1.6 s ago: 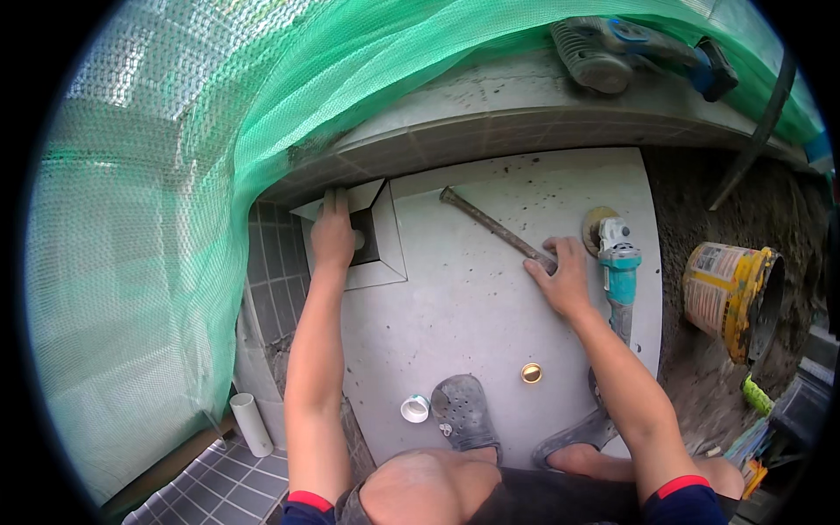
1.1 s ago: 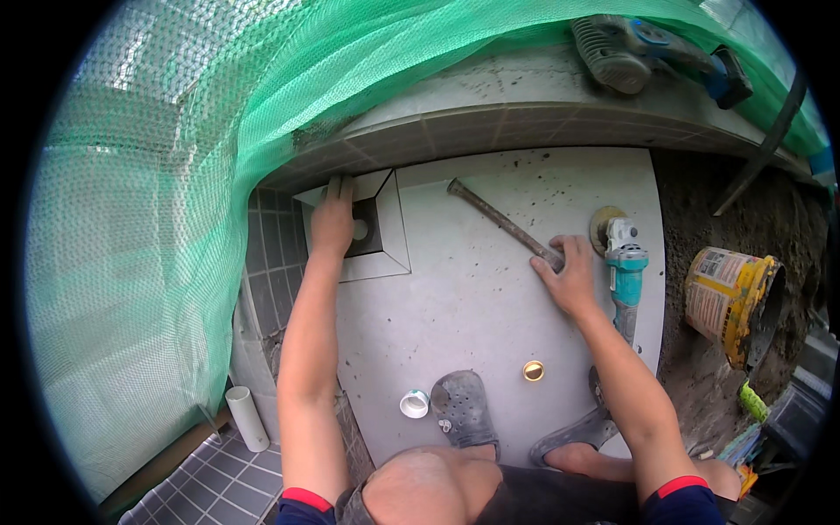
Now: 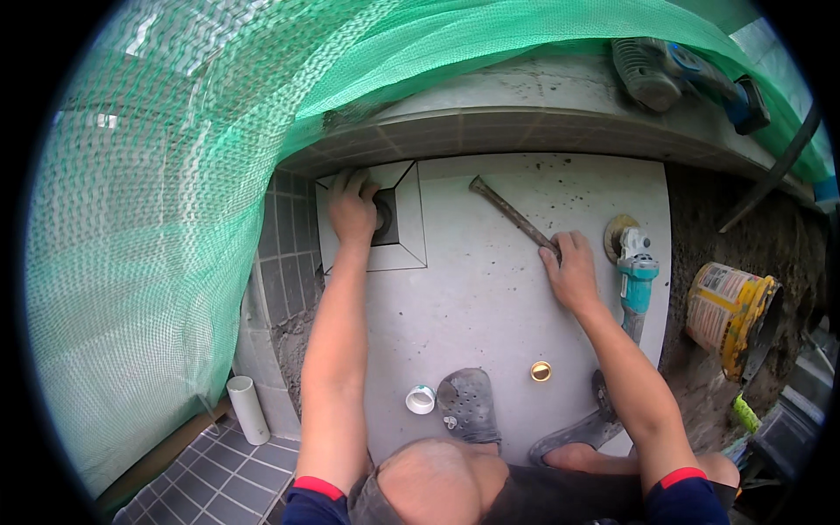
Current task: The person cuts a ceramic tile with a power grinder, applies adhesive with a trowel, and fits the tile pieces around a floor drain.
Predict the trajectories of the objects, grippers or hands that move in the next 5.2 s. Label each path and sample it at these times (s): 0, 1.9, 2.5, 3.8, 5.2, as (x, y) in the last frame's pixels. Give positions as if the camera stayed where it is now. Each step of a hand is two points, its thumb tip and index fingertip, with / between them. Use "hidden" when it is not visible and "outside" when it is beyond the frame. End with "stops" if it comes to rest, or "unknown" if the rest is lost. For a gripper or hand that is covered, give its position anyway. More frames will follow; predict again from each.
steel chisel: (516, 218) (401, 208) (407, 211) (391, 207) (500, 221)
left hand: (374, 187)/(365, 172) (390, 215)/(367, 193) (390, 214)/(368, 191) (380, 210)/(366, 191) (458, 215)/(429, 173)
right hand: (544, 253)/(556, 245) (425, 245)/(417, 220) (430, 248)/(424, 223) (414, 236)/(407, 216) (508, 262)/(508, 243)

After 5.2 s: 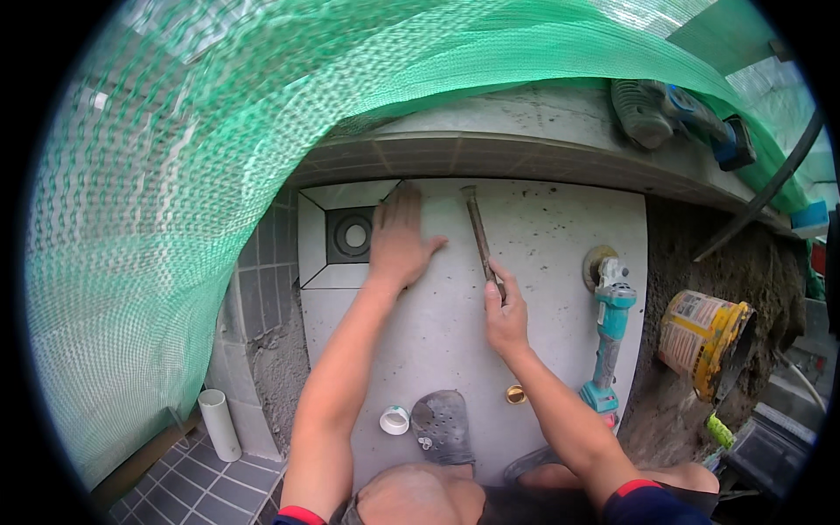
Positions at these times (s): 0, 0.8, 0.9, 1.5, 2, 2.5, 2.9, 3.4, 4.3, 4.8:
steel chisel: (483, 245) (422, 237) (423, 239) (461, 237) (457, 238) (388, 233) (387, 231) (455, 253) (519, 254) (540, 265)
trowel with lime-green handle: (717, 411) (717, 411) (717, 411) (717, 411) (717, 411) (717, 411) (717, 411) (717, 411) (717, 411) (729, 390)
white trapezoid tile piece: (311, 239) (311, 239) (311, 239) (311, 239) (311, 239) (311, 239) (311, 239) (311, 239) (360, 231) (640, 296)
left hand: (440, 237)/(414, 192) (399, 227)/(369, 201) (398, 228)/(369, 201) (441, 226)/(416, 191) (425, 228)/(398, 194) (349, 211)/(330, 189) (342, 214)/(330, 195) (327, 245)/(312, 235) (307, 233)/(308, 216) (395, 262)/(379, 215)
right hand: (489, 287)/(489, 267) (439, 274)/(433, 250) (439, 275)/(433, 252) (471, 274)/(469, 253) (468, 276)/(464, 254) (405, 270)/(398, 247) (407, 267)/(402, 245) (471, 291)/(470, 268) (521, 288)/(533, 283) (593, 315)/(605, 305)

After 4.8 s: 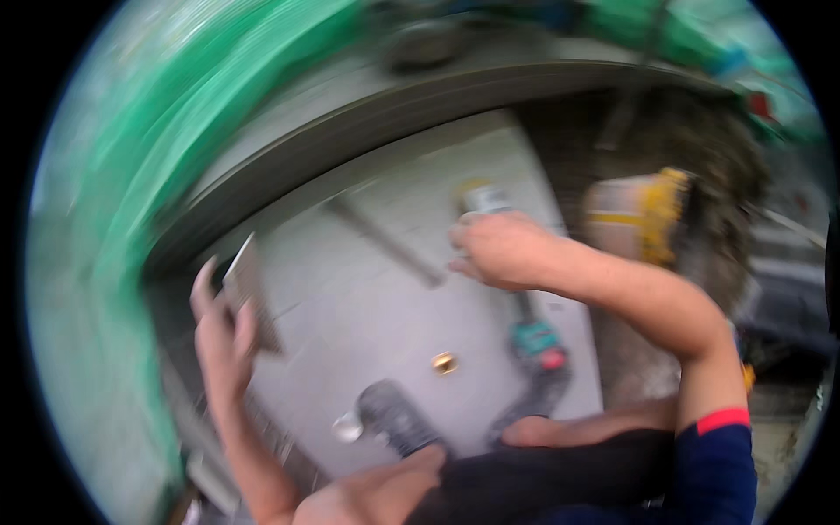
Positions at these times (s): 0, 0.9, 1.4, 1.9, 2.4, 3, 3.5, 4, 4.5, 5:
trowel with lime-green handle: (693, 269) (703, 228) (682, 242) (685, 230) (701, 239) (548, 236) (525, 297) (529, 257) (490, 297) (521, 248)
white trapezoid tile piece: (252, 294) (592, 307) (503, 371) (413, 379) (485, 337) (486, 345) (399, 330) (394, 327) (384, 321) (366, 340)
left hand: (246, 304)/(220, 272) (494, 325)/(507, 289) (502, 359)/(506, 335) (429, 338)/(435, 325) (410, 307)/(431, 301) (422, 277)/(453, 249) (381, 256)/(414, 240) (386, 262)/(414, 247) (380, 256)/(403, 245) (369, 268)/(402, 256)
right hand: (463, 260)/(480, 241) (700, 241)/(699, 236) (696, 239)/(696, 240) (704, 243)/(701, 243) (709, 315)/(702, 301) (574, 326)/(577, 308) (574, 323)/(572, 306) (595, 334)/(565, 306) (582, 345)/(549, 333) (586, 300)/(564, 287)

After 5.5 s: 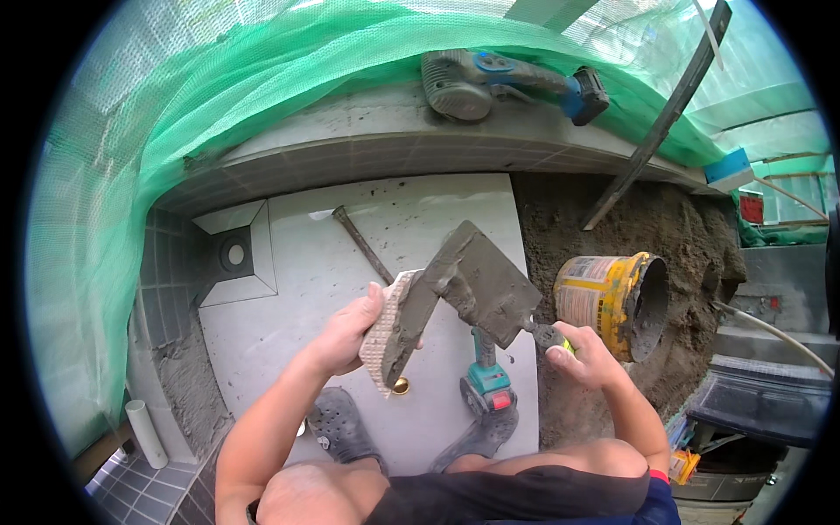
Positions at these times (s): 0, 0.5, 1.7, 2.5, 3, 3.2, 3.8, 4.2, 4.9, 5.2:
trowel with lime-green handle: (496, 294) (505, 274) (452, 336) (482, 318) (672, 332) (623, 364) (564, 408) (616, 424) (398, 289) (313, 303)
white trapezoid tile piece: (398, 328) (406, 320) (379, 268) (355, 257) (336, 275) (381, 292) (378, 298) (367, 339) (245, 338) (234, 324)
left hand: (370, 280)/(420, 297) (378, 288)/(417, 299) (399, 308)/(386, 240) (346, 295)/(341, 223) (320, 281)/(329, 241) (359, 291)/(374, 260) (356, 292)/(368, 264) (342, 347)/(358, 323) (219, 335)/(243, 315) (211, 323)/(232, 308)
right hand: (548, 351)/(546, 343) (552, 339)/(542, 334) (527, 370)/(512, 392) (547, 366)/(512, 377) (625, 385)/(621, 381) (579, 395)/(589, 400) (548, 423)/(568, 425) (583, 347)/(605, 323) (441, 379)/(461, 370) (322, 369)/(348, 368)

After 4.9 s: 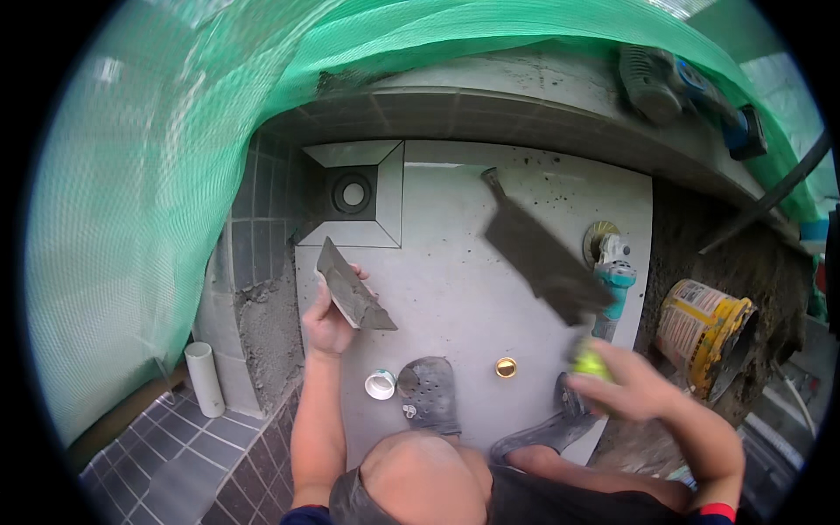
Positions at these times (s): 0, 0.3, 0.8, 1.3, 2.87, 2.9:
trowel with lime-green handle: (554, 278) (448, 267) (437, 278) (435, 282) (464, 270) (463, 271)
white trapezoid tile piece: (352, 289) (338, 269) stops
left hand: (323, 282)/(354, 262) (311, 264)/(339, 251) (318, 261)/(344, 248) (323, 263)/(349, 249) stops
right hand: (578, 385)/(591, 377) (447, 344)/(470, 345) (426, 359)/(456, 348) (427, 371)/(454, 349) (456, 366)/(476, 343) (457, 367)/(477, 343)

